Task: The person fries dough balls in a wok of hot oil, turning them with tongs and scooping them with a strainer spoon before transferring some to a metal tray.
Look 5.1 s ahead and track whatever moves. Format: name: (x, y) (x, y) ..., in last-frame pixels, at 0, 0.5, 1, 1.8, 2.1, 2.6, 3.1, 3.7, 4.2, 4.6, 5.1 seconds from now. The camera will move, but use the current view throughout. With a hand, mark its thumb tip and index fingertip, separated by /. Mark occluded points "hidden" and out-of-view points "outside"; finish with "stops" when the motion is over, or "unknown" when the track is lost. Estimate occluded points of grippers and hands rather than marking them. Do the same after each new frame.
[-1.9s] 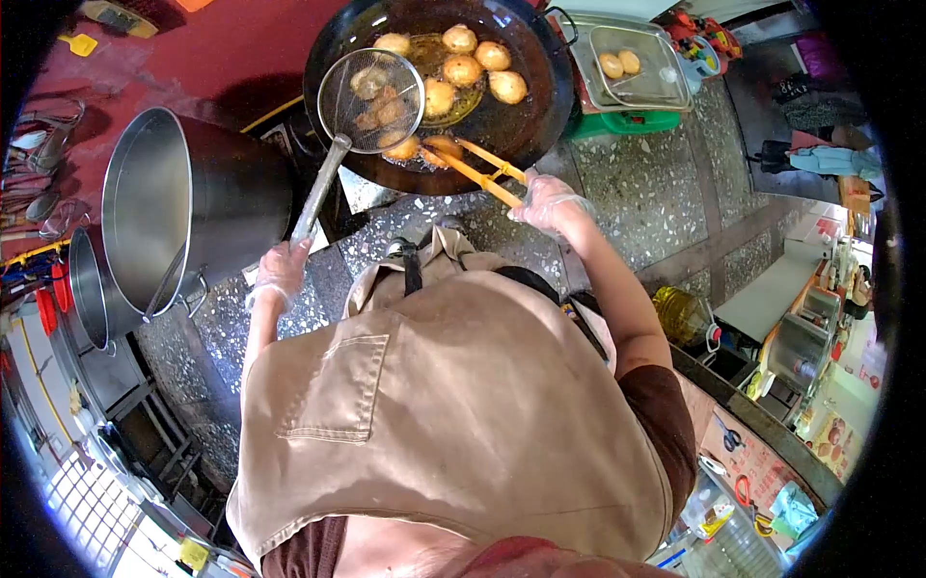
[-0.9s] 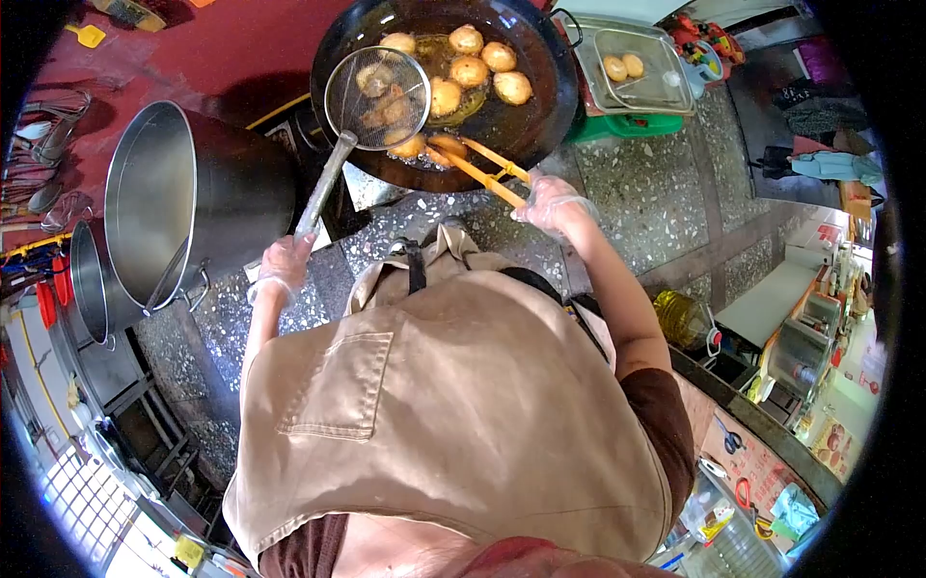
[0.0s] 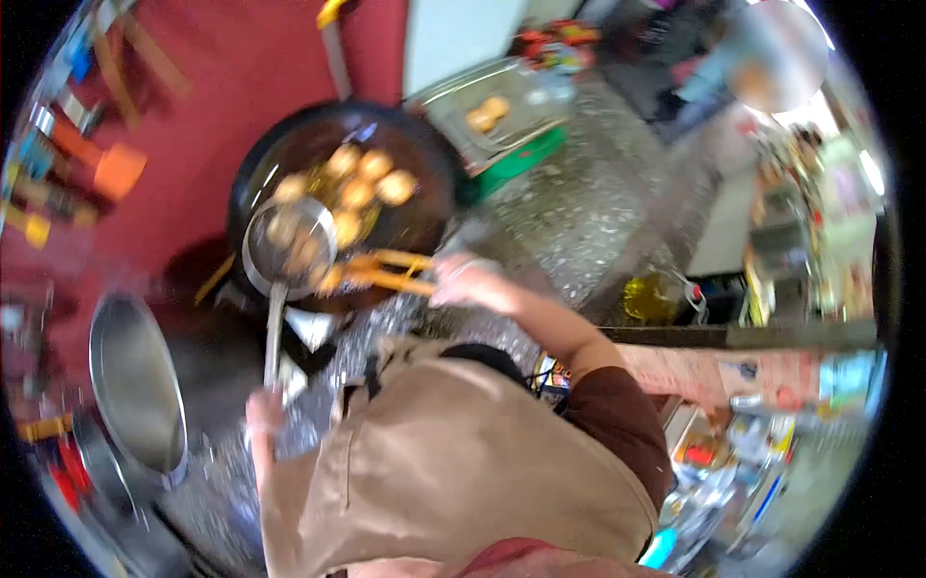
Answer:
wire mesh strainer spoon: (282, 277) (283, 276) (284, 276) (283, 272) (280, 281) (278, 284) (277, 283) (277, 283) (277, 282) (277, 281) (249, 268)
left hand: (274, 409)/(276, 385) (275, 373)/(276, 394) (277, 375)/(275, 397) (283, 391)/(282, 387) (280, 380)/(279, 400) (279, 378)/(279, 396) (281, 379)/(279, 396) (280, 382)/(280, 394) (280, 380)/(280, 396) (287, 383)/(283, 395) (295, 385)/(290, 387)

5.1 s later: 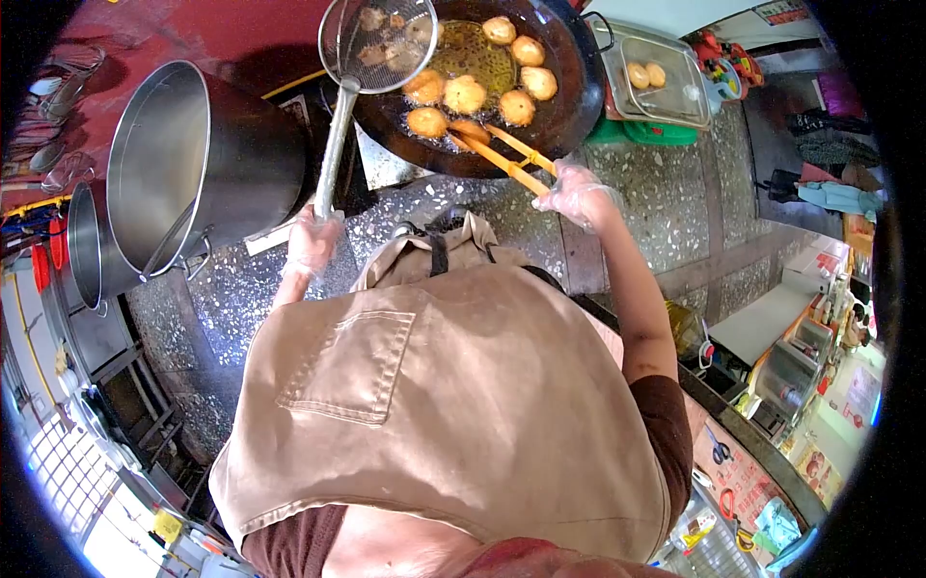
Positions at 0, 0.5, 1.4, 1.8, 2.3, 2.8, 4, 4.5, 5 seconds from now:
wire mesh strainer spoon: (356, 75) (347, 61) (356, 71) (357, 71) (356, 72) (356, 72) (401, 96) (396, 112) (380, 100)
bamboo tongs: (511, 158) (512, 157) (512, 156) (512, 158) (513, 157) (513, 157) (516, 159) (519, 159) (531, 148)
left hand: (342, 218)/(334, 219) (356, 179)/(342, 188) (371, 187)/(370, 204) (368, 191)/(364, 204) (368, 190)/(363, 204) (367, 191)/(362, 206) (357, 218)/(341, 241) (354, 234)/(339, 255) (356, 238)/(343, 263)
right hand: (541, 204)/(557, 179) (540, 208)/(556, 180) (540, 204)/(556, 173) (540, 203)/(558, 175) (541, 201)/(558, 172) (540, 203)/(557, 176) (545, 206)/(559, 172) (545, 205)/(560, 174) (562, 202)/(587, 157)

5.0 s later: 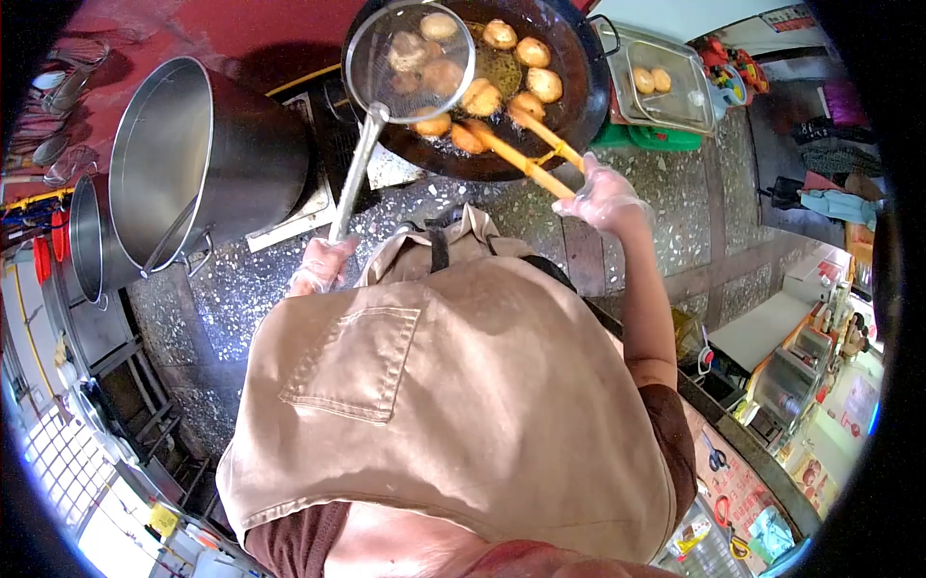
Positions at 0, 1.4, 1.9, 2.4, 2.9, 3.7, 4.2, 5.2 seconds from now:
wire mesh strainer spoon: (385, 100) (377, 70) (375, 63) (331, 48) (342, 37) (355, 31) (363, 30) (361, 48)
bamboo tongs: (535, 152) (492, 100) (483, 111) (515, 91) (457, 63) (492, 84) (446, 104) (445, 116)
fried dough ball with a pale patch: (441, 77) (428, 32) (412, 28) (367, 7) outside outside outside (396, 15)
light golden dough ball: (437, 27) (437, 27) (437, 27) (437, 27) (442, 25) (446, 38) (461, 64) (461, 64)
golden dough ball: (408, 53) (408, 53) (408, 53) (408, 53) (408, 53) (408, 53) (405, 64) (401, 87)
left hand: (358, 238)/(344, 263) (386, 196)/(374, 223) (390, 190)/(379, 221) (361, 175)/(347, 205) (375, 171)/(367, 198) (380, 162)/(372, 188) (380, 160)/(372, 184) (381, 172)/(369, 201)
right hand: (565, 207)/(591, 162) (533, 120)/(508, 136) (542, 120)/(488, 149) (515, 107)/(516, 118) (448, 89)/(454, 93) (507, 129)/(532, 110) (447, 124)/(451, 132) (457, 161)/(482, 154)

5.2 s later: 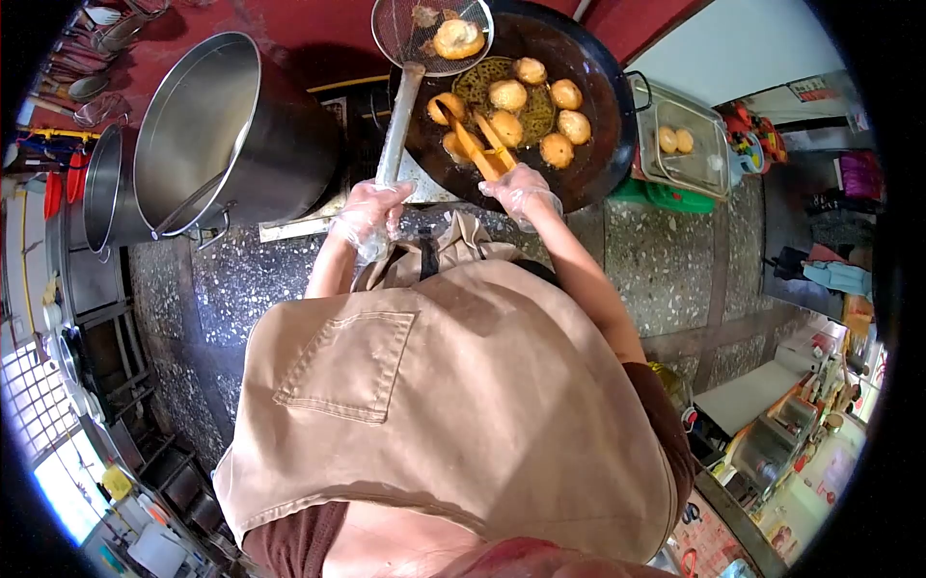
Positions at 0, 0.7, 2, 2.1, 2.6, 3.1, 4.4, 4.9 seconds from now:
wire mesh strainer spoon: (417, 64) (421, 87) (419, 112) stops
bamboo tongs: (479, 144) (469, 152) (495, 176) (502, 178) (514, 180) (522, 182) (568, 182) (579, 199)
fried dough ball with a pale patch: (457, 39) (460, 67) (454, 103) stops
left hand: (413, 185)/(396, 210) (410, 199)/(390, 224) (393, 210)/(369, 234) stops
right hand: (483, 190)/(507, 188) (471, 196)/(493, 198) (511, 215)/(538, 198) (520, 222)/(545, 205) (533, 223)/(556, 210) (541, 224)/(565, 210) (563, 226)/(584, 220) (580, 225)/(567, 223)

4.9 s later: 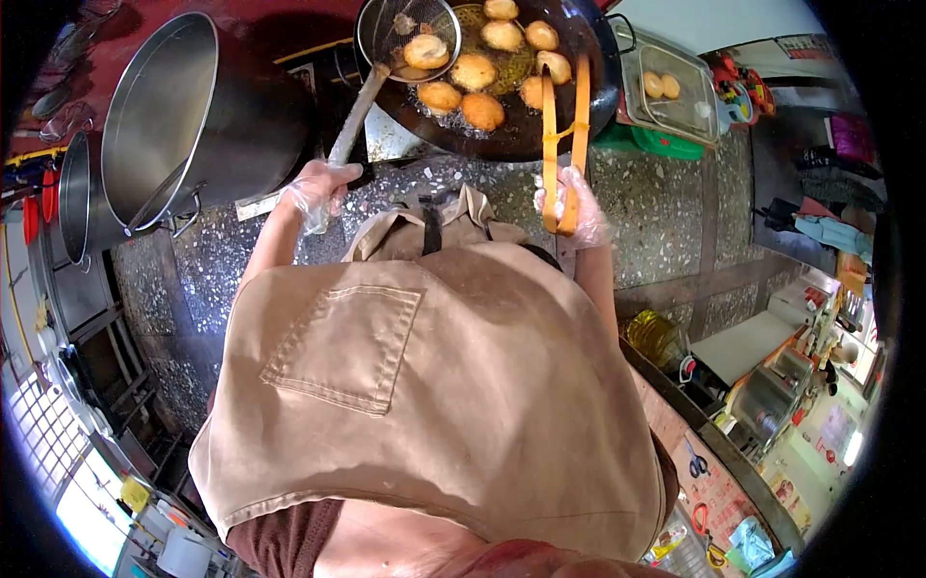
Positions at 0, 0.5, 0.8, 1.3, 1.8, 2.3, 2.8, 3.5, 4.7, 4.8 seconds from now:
bamboo tongs: (564, 142) (528, 155) (532, 142) (540, 135) (551, 139) (551, 127) (552, 132) (512, 137) (510, 66) (512, 71)
deep golden fried dough ball: (482, 111) (482, 111) (473, 106) (466, 109) (470, 104) (452, 75) (462, 83) (473, 85) (421, 14) (430, 16)
right hand: (567, 169)/(553, 168) (548, 202)/(578, 151) (556, 186)/(575, 160) (579, 165)/(576, 165) (591, 165)/(586, 167) (591, 159)/(582, 155) (582, 167)/(577, 163) (519, 179)/(564, 142) (519, 81)/(518, 90) (524, 86)/(521, 97)

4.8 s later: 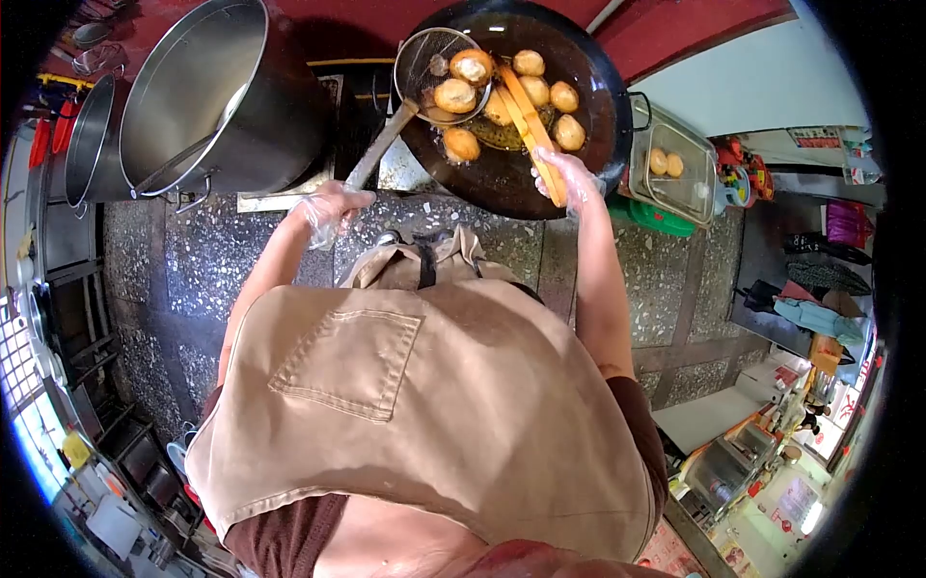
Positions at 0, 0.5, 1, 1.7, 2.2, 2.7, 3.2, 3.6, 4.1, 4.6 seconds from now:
bamboo tongs: (531, 131) (579, 153) (591, 184) (595, 194) (595, 200) (597, 199) (598, 199) (597, 194) (607, 200) (584, 178)
right hand: (539, 149)/(533, 157) (584, 176)/(572, 179) (595, 217)/(580, 214) (592, 227)/(579, 221) (589, 231)/(576, 227) (587, 230)/(576, 227) (584, 232)/(573, 231) (579, 225)/(579, 221) (618, 235)/(649, 205) (609, 200)/(623, 174)

